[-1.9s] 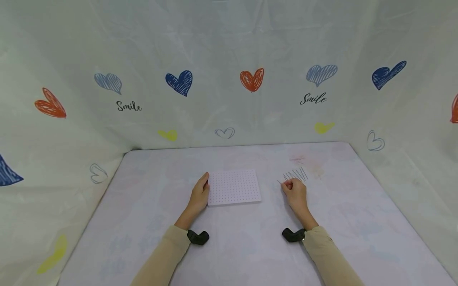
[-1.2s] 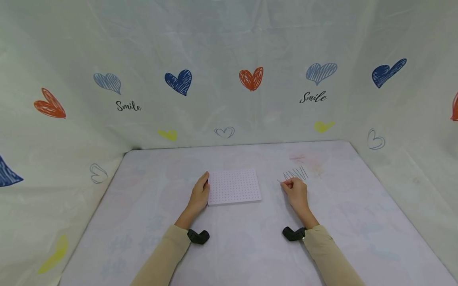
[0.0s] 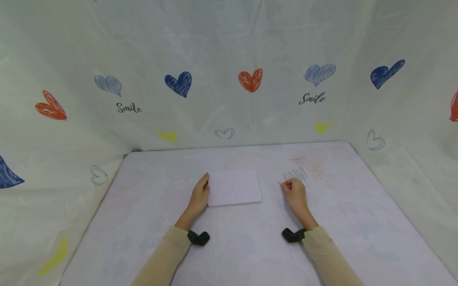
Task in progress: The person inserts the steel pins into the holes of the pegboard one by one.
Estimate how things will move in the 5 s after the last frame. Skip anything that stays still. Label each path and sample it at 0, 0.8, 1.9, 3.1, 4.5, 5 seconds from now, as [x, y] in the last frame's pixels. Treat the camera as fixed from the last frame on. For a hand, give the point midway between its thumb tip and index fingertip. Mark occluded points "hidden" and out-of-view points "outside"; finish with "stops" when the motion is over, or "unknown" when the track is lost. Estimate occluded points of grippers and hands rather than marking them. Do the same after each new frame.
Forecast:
thin steel pin: [280, 184] [277, 175] [239, 178] [218, 181] stops
right hand: [282, 186] [276, 177] [239, 177] [216, 180] [215, 183] [213, 184]

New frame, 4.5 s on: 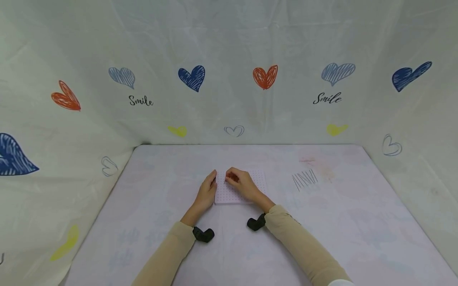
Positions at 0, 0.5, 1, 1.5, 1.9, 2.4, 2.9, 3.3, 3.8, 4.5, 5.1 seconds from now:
right hand: [223, 180] [222, 180] [228, 179] [246, 172] [256, 167] [269, 167] [287, 171] [294, 176] [296, 180] stops

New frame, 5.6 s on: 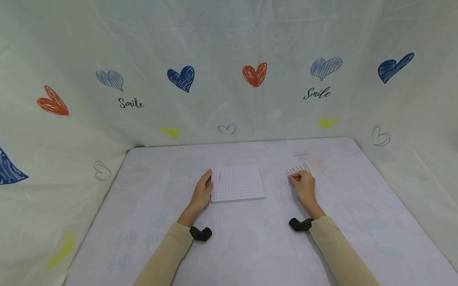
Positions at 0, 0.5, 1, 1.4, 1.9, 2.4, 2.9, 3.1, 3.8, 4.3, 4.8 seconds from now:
thin steel pin: [288, 173] [288, 175] [288, 175] [288, 176] [285, 169] [281, 167] [275, 171] [272, 172] [257, 169] [242, 172] [229, 174]
right hand: [289, 179] [290, 178] [290, 179] [290, 179] [287, 173] [281, 169] [276, 169] [273, 168] [257, 167] [243, 170] [229, 173]

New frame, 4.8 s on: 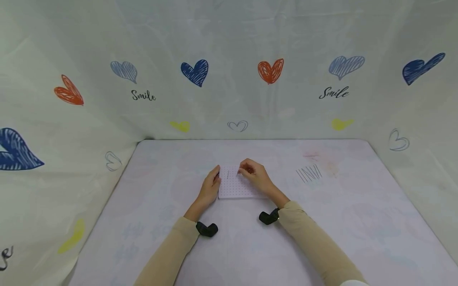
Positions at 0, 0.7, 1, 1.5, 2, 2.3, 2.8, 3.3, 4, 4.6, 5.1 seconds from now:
right hand: [239, 171] [231, 173] [230, 174] [229, 176] [234, 175] [240, 174] [254, 171] [273, 166] [289, 168] [300, 171] [302, 174]

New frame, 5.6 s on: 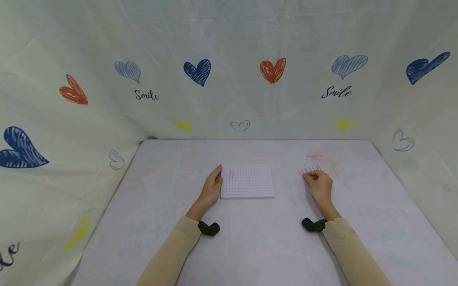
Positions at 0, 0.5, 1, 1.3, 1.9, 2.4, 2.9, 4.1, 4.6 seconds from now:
thin steel pin: [301, 172] [301, 172] [301, 173] [301, 173] [301, 173] [301, 170] [297, 165] [273, 168] [258, 169]
right hand: [306, 176] [304, 177] [304, 178] [304, 178] [304, 177] [304, 174] [298, 169] [275, 168] [260, 169]

